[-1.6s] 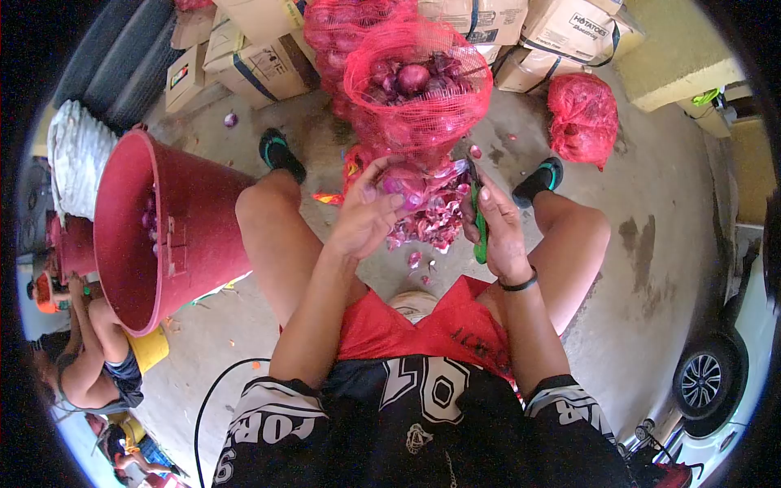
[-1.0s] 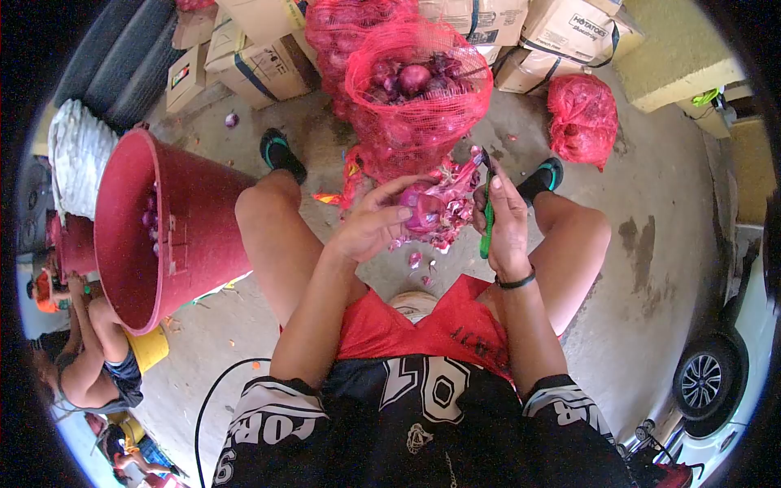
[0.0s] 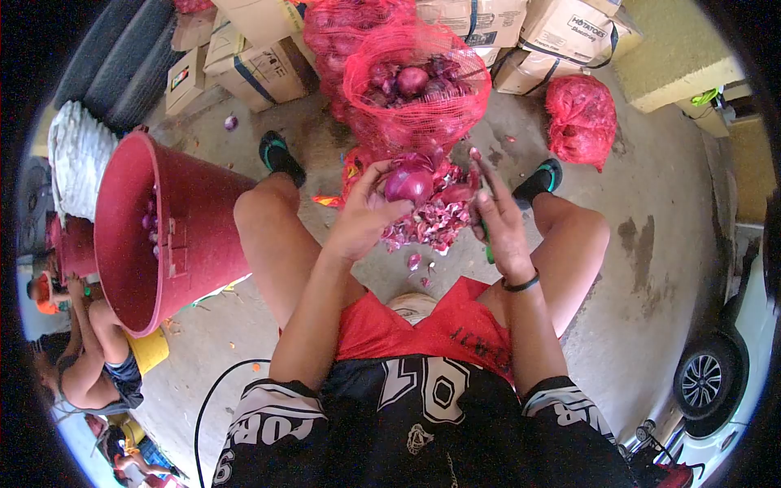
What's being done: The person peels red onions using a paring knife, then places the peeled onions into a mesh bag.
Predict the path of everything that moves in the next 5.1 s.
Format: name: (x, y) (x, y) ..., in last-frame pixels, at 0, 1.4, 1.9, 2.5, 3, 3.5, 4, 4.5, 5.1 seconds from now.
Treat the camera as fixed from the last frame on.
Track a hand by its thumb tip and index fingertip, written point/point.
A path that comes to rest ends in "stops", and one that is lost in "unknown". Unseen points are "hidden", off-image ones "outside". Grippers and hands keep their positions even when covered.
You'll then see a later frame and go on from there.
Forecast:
green-handled paring knife: (483, 210) (441, 202) (435, 201) (437, 199) (487, 198) (432, 205) (456, 198) (458, 193) (491, 199)
left hand: (406, 204)/(399, 163) (388, 177)/(398, 161) (395, 174)/(408, 161) (397, 183)/(414, 175) (410, 206)/(399, 158) (402, 187)/(394, 164) (409, 201)/(396, 154) (402, 201)/(386, 148) (398, 214)/(392, 152)
right hand: (480, 190)/(482, 165) (435, 207)/(438, 171) (432, 215)/(435, 177) (431, 210)/(432, 174) (487, 184)/(487, 156) (431, 219)/(435, 171) (452, 204)/(446, 174) (453, 202)/(449, 170) (506, 183)/(498, 155)

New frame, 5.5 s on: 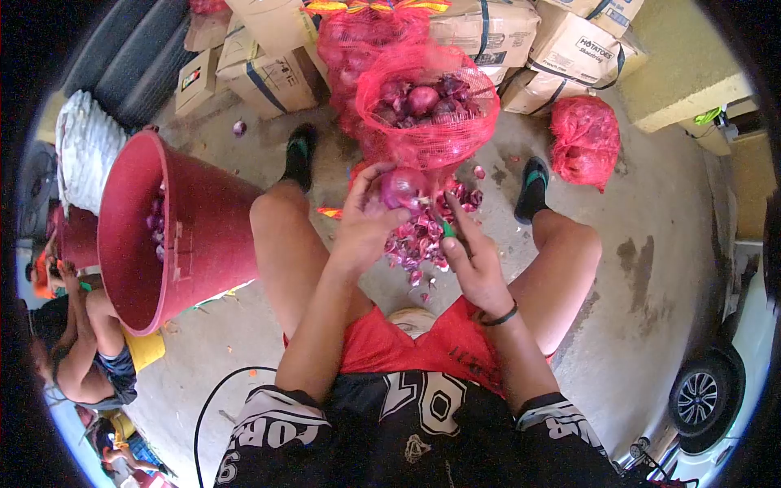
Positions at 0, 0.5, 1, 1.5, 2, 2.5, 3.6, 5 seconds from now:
green-handled paring knife: (445, 226) (481, 218) (453, 223) (445, 217) (452, 226) (471, 222) (443, 232) (444, 244)
large red onion: (404, 192) (412, 204) (409, 197) (418, 198) (421, 205) (417, 200) (413, 208) (412, 202)
left hand: (405, 213)/(387, 163) (390, 212)/(402, 173) (399, 201)/(392, 172) (425, 223)/(403, 174) (429, 233)/(409, 181) (406, 217)/(401, 172) (411, 231)/(408, 207) (381, 201)/(405, 178)
right hand: (448, 239)/(455, 197) (471, 217)/(471, 191) (453, 231)/(457, 197) (441, 226)/(452, 190) (446, 236)/(451, 197) (464, 223)/(470, 191) (437, 244)/(440, 209) (438, 256)/(446, 201)

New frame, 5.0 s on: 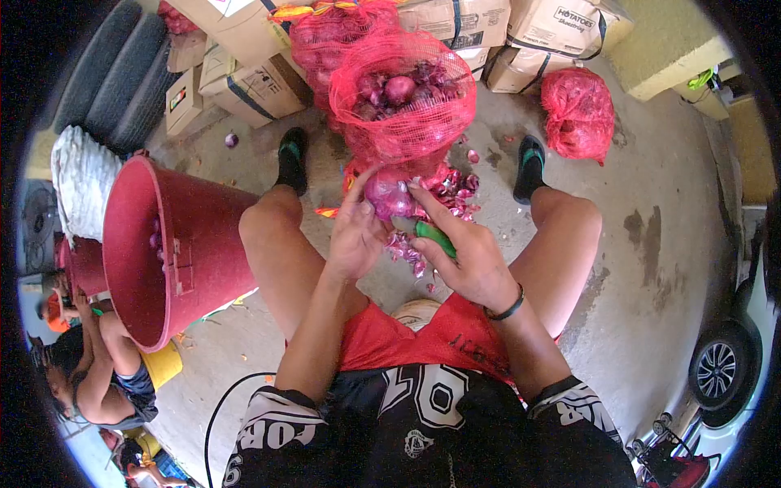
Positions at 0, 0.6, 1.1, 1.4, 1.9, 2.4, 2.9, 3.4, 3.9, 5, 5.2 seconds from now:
green-handled paring knife: (425, 232) (426, 230) (427, 231) (425, 230) (423, 231) (421, 226) (425, 220) (478, 224) (448, 218) (440, 227) (445, 221)
large red onion: (390, 193) (393, 196) (394, 196) (393, 197) (396, 202) (391, 196) (391, 199) (398, 201) (307, 170) hidden hidden
left hand: (357, 196)/(383, 170) (359, 193)/(386, 171) (350, 195)/(388, 172) (348, 192)/(392, 178) (362, 185)/(395, 176) (379, 198)/(383, 175) (387, 200)/(381, 178) (388, 208)/(389, 173) (297, 182)/(291, 152) (368, 94)/(376, 63) (371, 97)/(357, 56)
right hand: (421, 246)/(421, 188) (421, 247)/(430, 188) (421, 246)/(427, 187) (421, 244)/(426, 190) (417, 246)/(420, 188) (419, 246)/(420, 190) (420, 229)/(416, 194) (482, 200)/(473, 166) (446, 228)/(449, 201) (438, 236)/(435, 216) (442, 228)/(441, 204)

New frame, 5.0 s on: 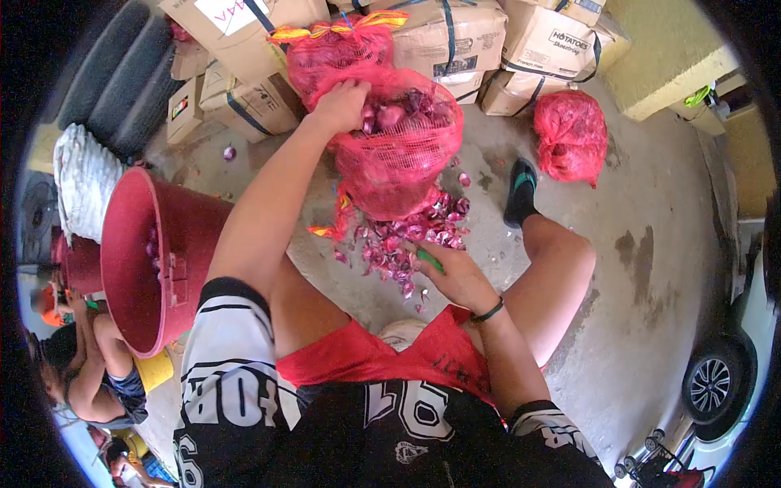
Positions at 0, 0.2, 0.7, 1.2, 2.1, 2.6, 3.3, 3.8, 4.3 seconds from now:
green-handled paring knife: (422, 255) (427, 249) (404, 258) (406, 252) (413, 250) (423, 260) (451, 244) (403, 244) (407, 241)
red onion: hidden (352, 107) (376, 227) (384, 230) (389, 238) (388, 229) (379, 232) stops
left hand: (360, 121)/(369, 89) (359, 129)/(347, 87) (376, 247)/(368, 209) (384, 250)/(373, 212) (383, 247)/(380, 226) (379, 238)/(381, 210) (372, 246)/(370, 210) (384, 239)/(367, 212) (383, 240)/(368, 210)
right hand: (420, 264)/(419, 244) (423, 257)/(424, 233) (400, 268)/(402, 227) (402, 265)/(409, 224) (409, 261)/(408, 232) (422, 254)/(412, 231) (445, 228)/(447, 213) (399, 256)/(409, 216) (408, 248)/(407, 216)

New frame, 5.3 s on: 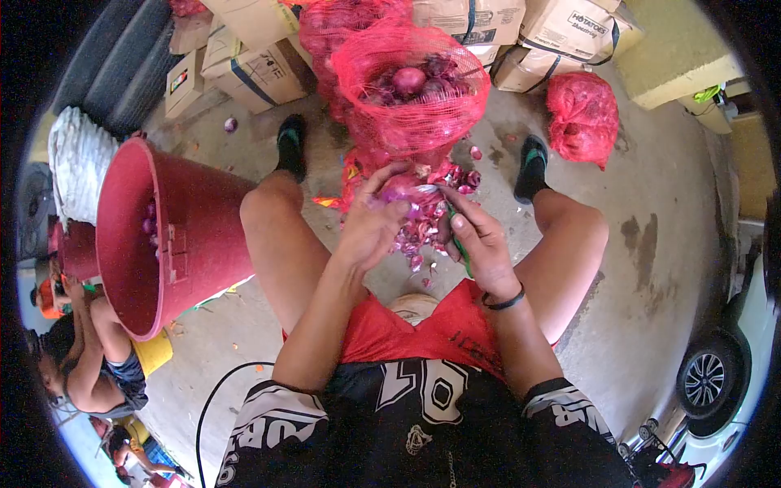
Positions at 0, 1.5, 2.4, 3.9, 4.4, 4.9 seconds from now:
green-handled paring knife: (453, 223) (430, 212) (465, 208) (433, 209) (439, 207) (469, 209)
left hand: (404, 200)/(405, 165) (388, 179)/(409, 177) (394, 198)/(405, 173) (375, 179)/(412, 172) (381, 181)/(415, 173) (395, 200)/(406, 167)
right hand: (451, 219)/(439, 189) (426, 224)/(434, 180) (465, 207)/(457, 181) (428, 221)/(436, 179) (437, 216)/(437, 181) (474, 207)/(468, 177)

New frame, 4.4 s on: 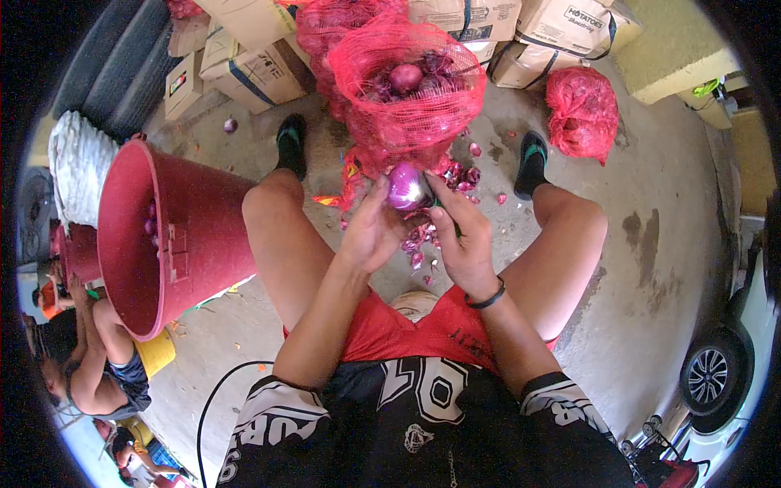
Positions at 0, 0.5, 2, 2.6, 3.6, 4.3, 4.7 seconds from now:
green-handled paring knife: (436, 203) (467, 203) (458, 204) (430, 205) (444, 211) (442, 207) (428, 217)
red onion: (408, 187) (409, 192) (396, 188) (400, 189) (390, 194) (401, 198) (396, 194)
left hand: (377, 177)/(411, 169) (392, 195)/(403, 163) (372, 180)/(394, 170) (407, 193)/(410, 174) (394, 197)/(386, 174) stops
right hand: (434, 211)/(434, 176) (471, 202)/(465, 172) (456, 213)/(453, 183) (426, 217)/(437, 174) (443, 222)/(449, 189) (440, 218)/(438, 183) (429, 230)/(424, 190)

